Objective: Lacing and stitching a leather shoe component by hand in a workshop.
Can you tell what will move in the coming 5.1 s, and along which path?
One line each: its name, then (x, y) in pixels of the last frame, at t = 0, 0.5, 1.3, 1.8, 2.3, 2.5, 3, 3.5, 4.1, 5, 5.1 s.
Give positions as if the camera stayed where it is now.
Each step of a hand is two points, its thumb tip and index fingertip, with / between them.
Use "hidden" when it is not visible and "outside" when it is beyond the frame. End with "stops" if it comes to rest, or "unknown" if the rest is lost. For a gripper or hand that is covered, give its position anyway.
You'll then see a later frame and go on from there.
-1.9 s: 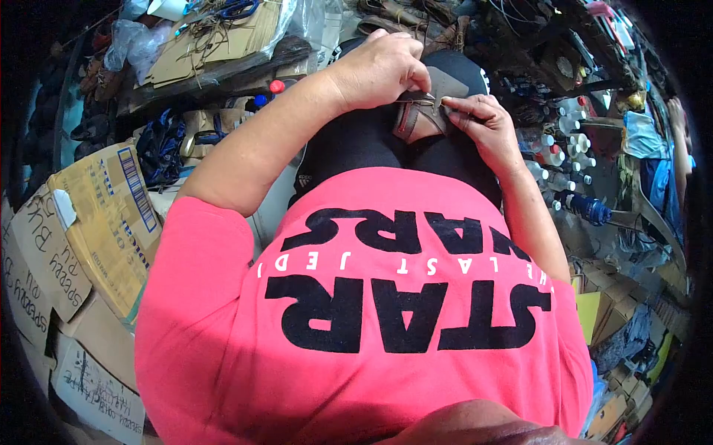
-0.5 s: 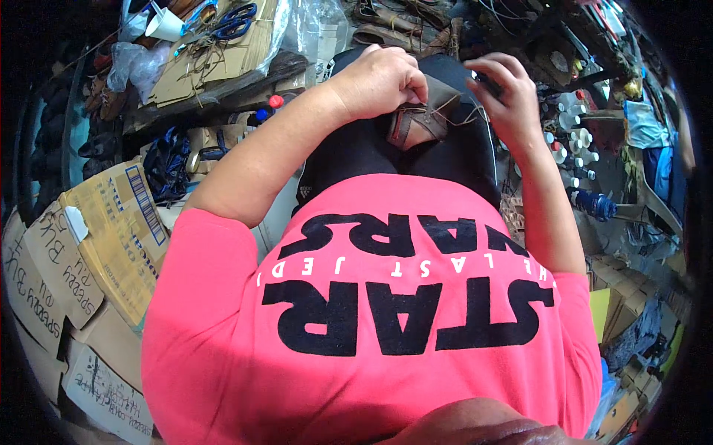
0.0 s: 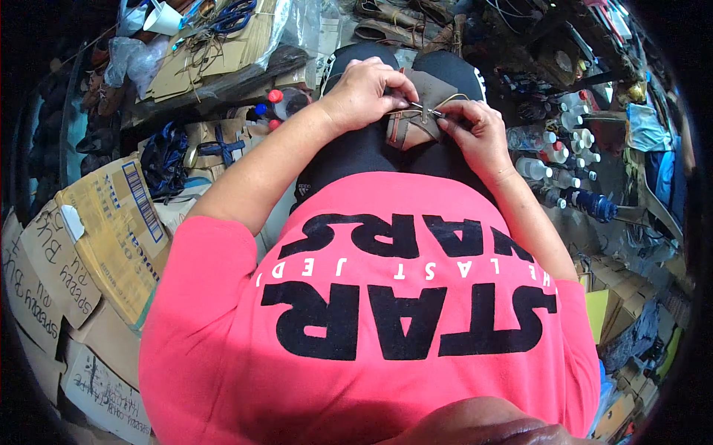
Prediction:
tan thread with needles: (426, 111) (420, 110) (423, 109) (415, 111) (432, 108) (433, 105) (433, 116) (445, 122) stops
left hand: (399, 106)/(410, 99) (413, 104)/(417, 97) (376, 93)/(383, 96) outside (299, 88)/(298, 82) (377, 69)/(393, 48) (418, 108)/(422, 80) (424, 106)/(423, 83) stops
right hand: (442, 124)/(441, 111) (430, 114)/(433, 111) (471, 122)/(464, 117) (537, 44)/(515, 46) (531, 144)/(539, 148) (493, 100)/(498, 85) (446, 108)/(460, 80) (473, 139)/(467, 125) (464, 128)/(459, 117) (455, 127)/(452, 119) (460, 129)/(454, 120)

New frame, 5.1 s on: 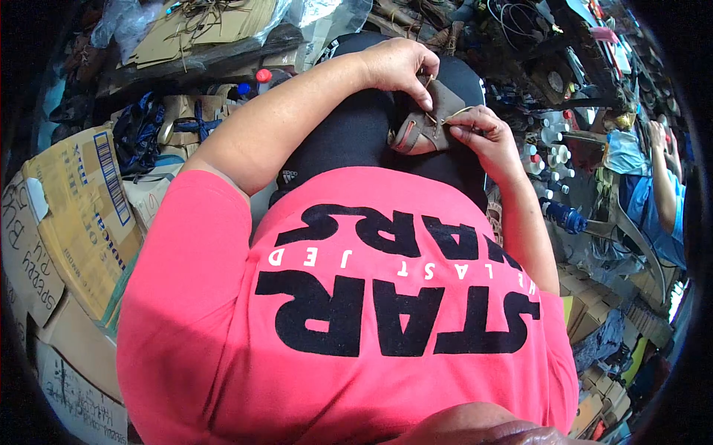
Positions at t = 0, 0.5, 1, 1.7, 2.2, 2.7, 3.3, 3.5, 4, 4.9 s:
tan thread with needles: (440, 119) (436, 117) (424, 116) stops
left hand: (425, 107)/(423, 80) (425, 85)/(424, 55) (387, 89)/(405, 84) (398, 103)/(414, 103) (395, 113)/(412, 105) (400, 115)/(410, 107) (399, 102)/(409, 102) (397, 101)/(408, 101) (399, 106)/(411, 104) (406, 102)/(403, 97)
right hand: (453, 133)/(449, 123) (444, 128)/(447, 120) (458, 133)/(445, 117) (453, 134)/(441, 119) (442, 133)/(438, 118) (438, 135)/(439, 118) (449, 129)/(440, 116) (449, 130)/(439, 117) (441, 128)/(435, 117) (439, 123)/(443, 118)

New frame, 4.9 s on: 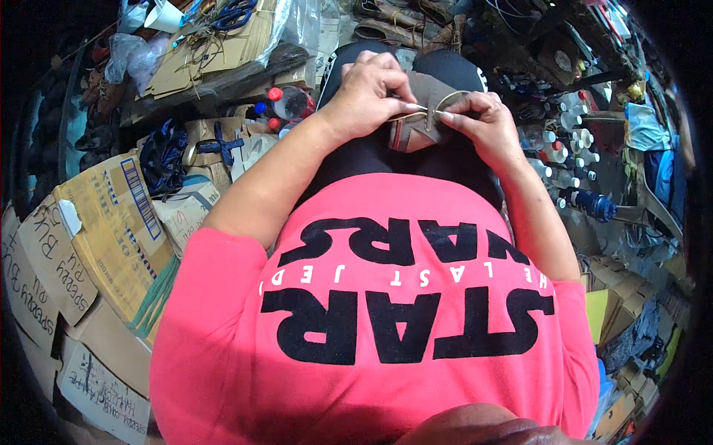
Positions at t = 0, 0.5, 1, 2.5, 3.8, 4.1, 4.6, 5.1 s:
left hand: (407, 102)/(404, 98) (404, 107)/(410, 107) (294, 4)/(314, 14) (424, 98)/(435, 72) (402, 94)/(412, 91) (405, 97)/(413, 95) (399, 103)/(415, 98) (411, 112)/(415, 103)
right hand: (444, 119)/(449, 114) (457, 120)/(452, 118) (546, 62)/(525, 61) (462, 116)/(457, 105) (467, 122)/(446, 106) (462, 120)/(446, 107) (453, 120)/(442, 104) (442, 120)/(441, 104)

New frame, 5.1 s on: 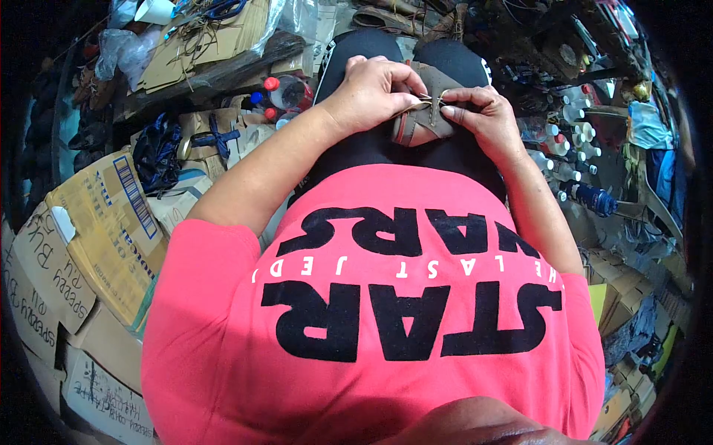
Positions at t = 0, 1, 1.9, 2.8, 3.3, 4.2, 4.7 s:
brown leather shoe upper: (427, 110) (426, 109) (436, 117) (433, 122) (437, 121) (434, 121) (430, 118)
tan thread with needles: (431, 100) (437, 106) (437, 100) (436, 115) (432, 115) stops
left hand: (414, 102)/(417, 93) (397, 98)/(408, 98) (251, 44)/(249, 46) (423, 106)/(434, 79) (426, 107)/(434, 81) (431, 108)/(435, 81) (401, 99)/(414, 96)
right hand: (445, 111)/(445, 95) (459, 110)/(456, 106) (531, 152)/(541, 158) (494, 123)/(482, 92) (467, 126)/(466, 117) (452, 120)/(456, 111) (478, 125)/(456, 111)

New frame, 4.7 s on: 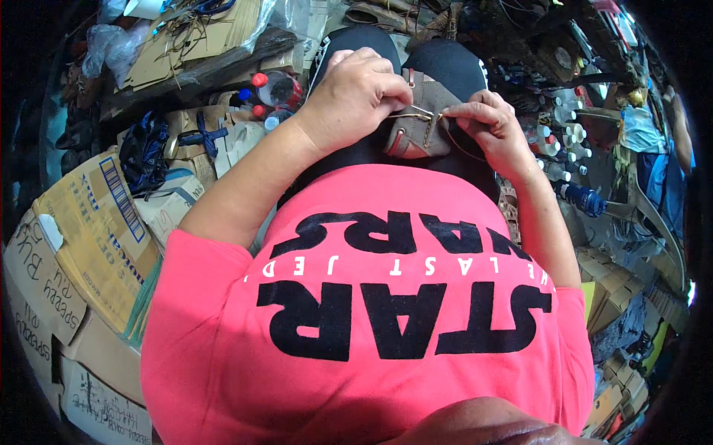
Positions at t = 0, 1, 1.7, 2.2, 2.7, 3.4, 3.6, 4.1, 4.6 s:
tan thread with needles: (423, 117) (420, 111) (418, 110) (427, 114) (434, 122) (434, 111) (413, 113) (394, 119) (424, 114)
left hand: (396, 100)/(409, 97) (394, 99)/(412, 97) (396, 103)/(411, 97) (409, 102)/(407, 96) (402, 102)/(409, 101) (280, 21)/(285, 41) (194, 66)/(192, 78) (168, 94)/(173, 105) (400, 76)/(418, 46)
right hand: (471, 127)/(450, 113) (450, 122)/(438, 106) (438, 121)/(436, 102) (437, 117)/(441, 109) (448, 116)/(446, 111) (546, 88)/(537, 102) (545, 124)/(546, 138) (522, 117)/(526, 131) (460, 107)/(460, 80)

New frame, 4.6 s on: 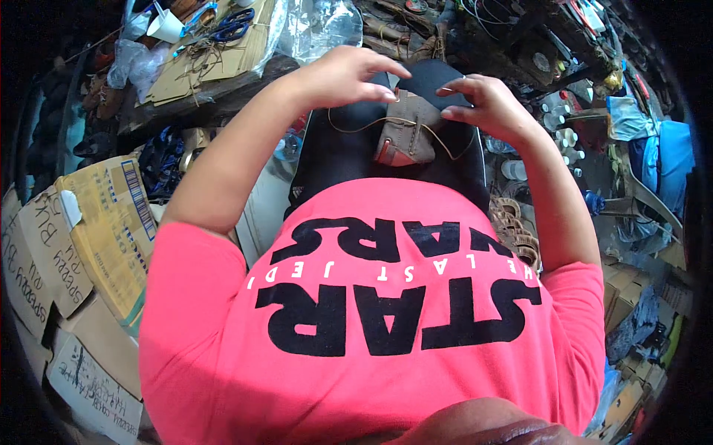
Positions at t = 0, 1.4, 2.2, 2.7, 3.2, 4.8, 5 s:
left hand: (389, 90)/(404, 63) (407, 112)/(409, 94) (408, 111)/(411, 93) (383, 106)/(389, 102) (391, 114)/(400, 110) (386, 110)/(394, 109) (324, 102)/(335, 101)
right hand: (445, 115)/(444, 92) (445, 122)/(441, 115) (426, 124)/(428, 114) (443, 125)/(427, 112) (439, 126)/(425, 114) (434, 120)/(431, 115) (472, 126)/(472, 123)

